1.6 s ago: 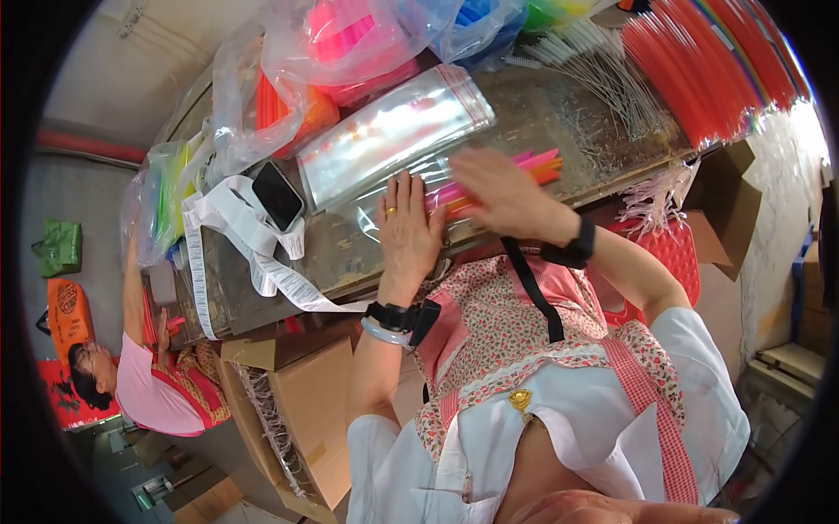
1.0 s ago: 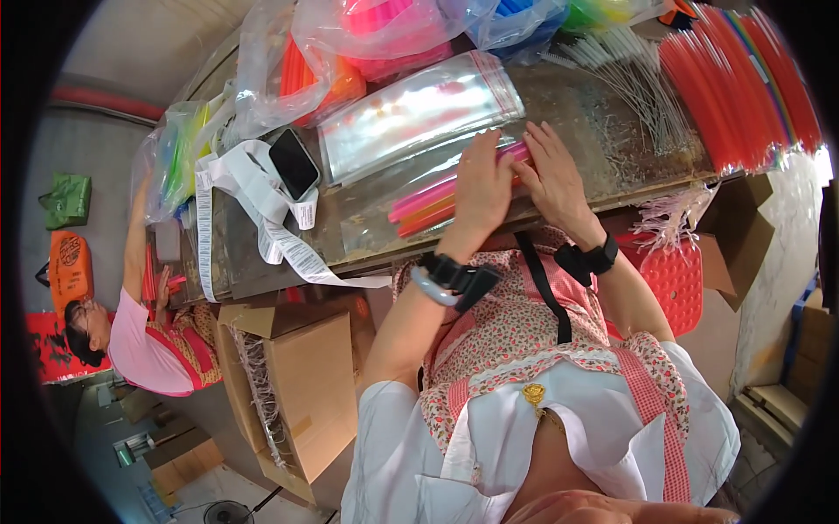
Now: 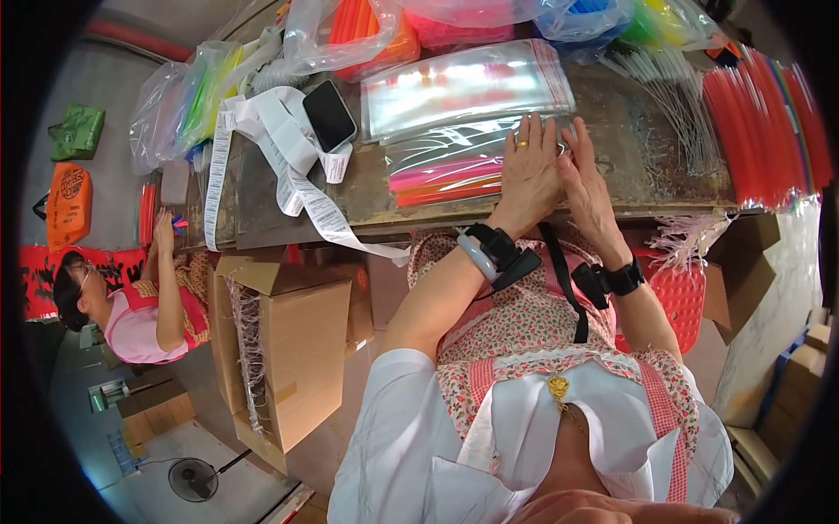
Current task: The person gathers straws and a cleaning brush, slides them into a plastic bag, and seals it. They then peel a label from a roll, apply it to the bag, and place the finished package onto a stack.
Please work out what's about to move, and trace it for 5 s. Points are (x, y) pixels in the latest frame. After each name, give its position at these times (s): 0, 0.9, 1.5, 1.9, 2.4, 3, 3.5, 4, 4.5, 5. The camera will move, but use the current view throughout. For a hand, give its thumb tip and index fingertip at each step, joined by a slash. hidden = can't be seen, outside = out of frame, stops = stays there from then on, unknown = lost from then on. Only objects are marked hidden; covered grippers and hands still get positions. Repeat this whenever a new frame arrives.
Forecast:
clear plastic bag: (478, 162) (495, 163) (481, 171) (482, 165) (480, 168) (481, 163) (480, 165) (496, 167) (487, 167) (488, 164)
pink and orange straws: (475, 179) (498, 178) (488, 179) (487, 176) (486, 177) (484, 179) (482, 180) (482, 177) (479, 178) (486, 178)
left hand: (565, 162)/(552, 124) (463, 164)/(429, 130) (401, 173)/(377, 143) (479, 186)/(455, 145) unknown
right hand: (563, 157)/(580, 120) (579, 173)/(598, 135) (572, 167)/(591, 126) (567, 168)/(587, 129) (568, 189)/(590, 142) (572, 151)/(588, 113) (590, 118)/(586, 89) outside outside (655, 45)/(644, 21)

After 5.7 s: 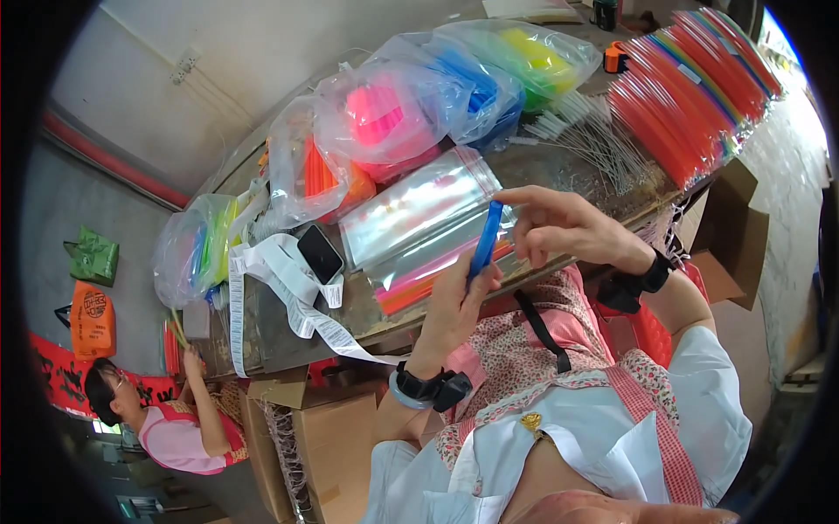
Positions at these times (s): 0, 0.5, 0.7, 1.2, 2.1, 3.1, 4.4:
blue straws: (485, 242) (500, 247) (483, 258) (513, 237) (466, 260) (452, 282) (459, 294)
left hand: (492, 272)/(491, 244) (499, 283)/(501, 258) (532, 306)/(543, 292) (522, 292)/(520, 274) (454, 230)/(468, 246) (446, 258)/(458, 269) (480, 288)/(498, 269)
right hand: (526, 233)/(492, 204) (510, 190)/(494, 193) (492, 168)/(478, 183) (461, 139)/(445, 140) (531, 85)/(520, 83) (529, 68)/(531, 69) (479, 245)/(455, 243)

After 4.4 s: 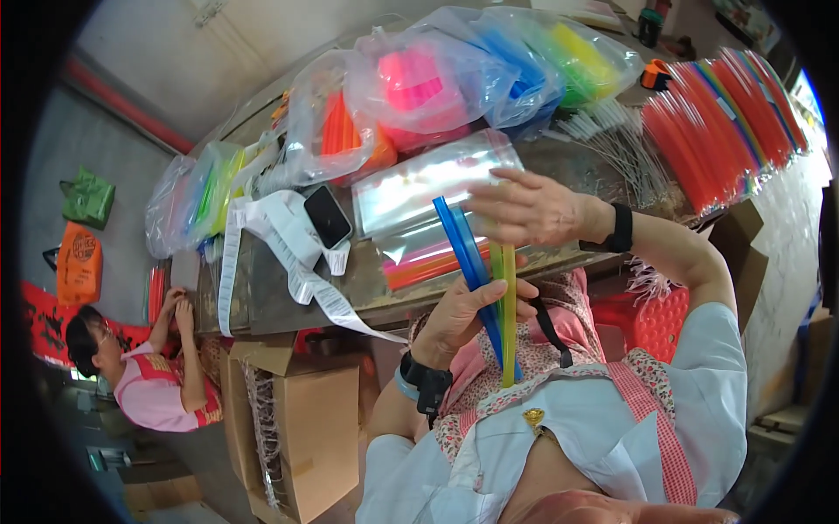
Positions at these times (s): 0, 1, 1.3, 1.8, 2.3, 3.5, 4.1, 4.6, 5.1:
blue straws: (477, 282) (433, 258) (422, 267) (466, 281) (442, 267) (601, 198) (574, 197) (559, 212) (522, 227)
yellow and green straws: (503, 291) (455, 257) (439, 268) (485, 275) (443, 245) (597, 186) (566, 186) (552, 202) (522, 212)
left hand: (502, 278)/(518, 262) (436, 239)/(458, 225) (438, 246)/(450, 226) (495, 274)/(505, 261) (462, 243)/(461, 225) (458, 262)/(437, 234) (457, 276)/(440, 241) (458, 276)/(439, 240) unknown
right hand: (505, 235)/(483, 228) (503, 362)/(478, 365) (520, 234)/(490, 190) (440, 212)/(422, 175) (495, 269)/(475, 235) (614, 192)/(603, 173) (586, 181)/(572, 169) (574, 202)/(560, 187) (569, 214)/(561, 184)

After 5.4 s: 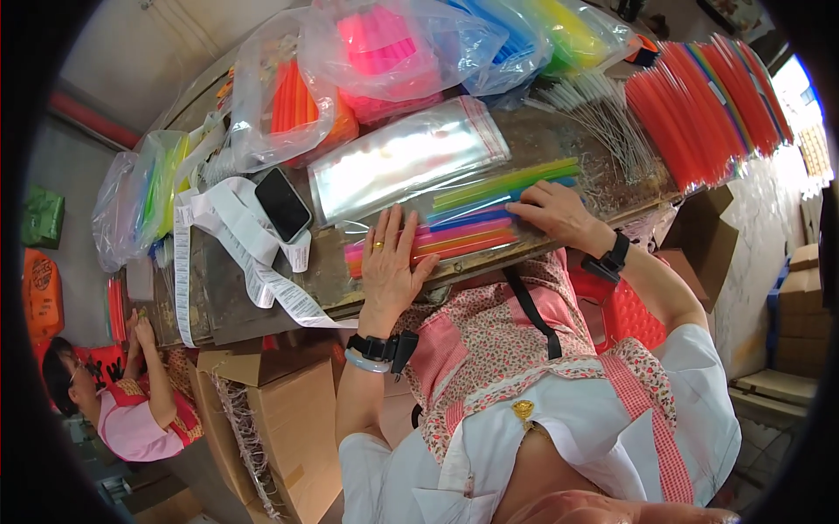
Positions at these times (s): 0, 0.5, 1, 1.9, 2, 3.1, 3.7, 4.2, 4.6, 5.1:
blue straws: (496, 206) (501, 193) (480, 193) (429, 226) (433, 219) (436, 230) stops
yellow and green straws: (505, 185) (498, 173) (490, 168) (421, 209) (426, 203) (427, 214) stops
right hand: (533, 215)/(515, 204) (531, 190)/(515, 181) (516, 192)/(501, 178) (486, 184)/(499, 137) (494, 180)/(512, 137) (493, 189)/(507, 143) (507, 167)/(519, 130) (514, 184)/(526, 142) (528, 192)/(535, 152) (532, 204)/(534, 159)

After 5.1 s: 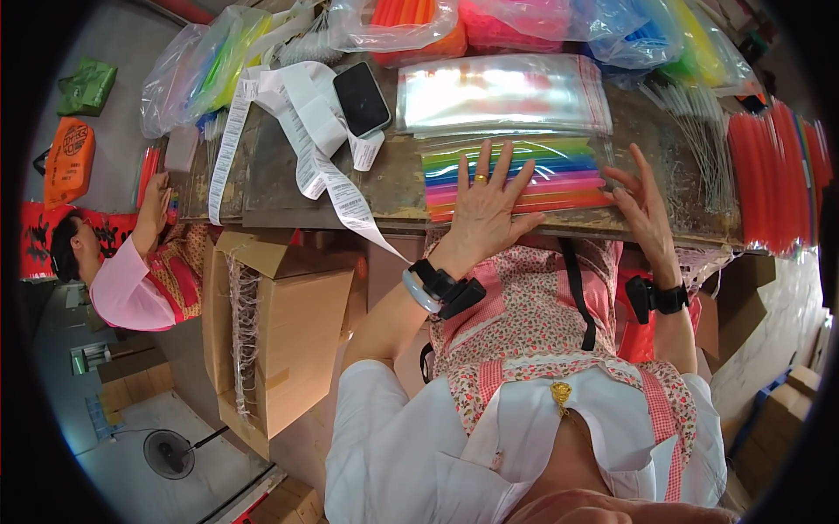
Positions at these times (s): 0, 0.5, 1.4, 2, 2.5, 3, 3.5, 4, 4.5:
thin wire cleaning brush: hidden hidden hidden hidden hidden (722, 146) (742, 145) (758, 131) (752, 106)
left hand: (541, 217)/(534, 164) (524, 208)/(518, 158) (429, 144)/(430, 137) (509, 188)/(509, 149) unknown
right hand: (620, 189)/(633, 147) (545, 187)/(538, 146) (527, 204)/(527, 157) (594, 212)/(615, 168) (647, 199)/(651, 186) (719, 145)/(718, 148) (746, 150)/(746, 154) (765, 158)/(764, 145) (749, 139)/(750, 116)

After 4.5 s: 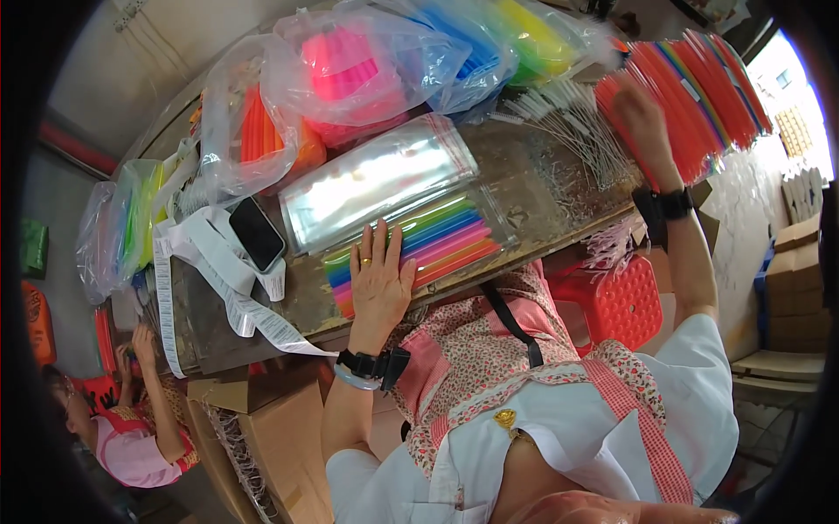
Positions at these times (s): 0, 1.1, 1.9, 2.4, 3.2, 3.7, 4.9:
thin wire cleaning brush: (610, 68) (429, 202) (453, 196) (415, 200) (396, 209) (410, 210) (405, 218)
right hand: (617, 102)/(611, 80) (470, 195)/(470, 185) (510, 178)/(511, 181) (467, 175)/(465, 166) (476, 191)/(468, 158) (467, 166)/(469, 152) (503, 141)/(504, 144)

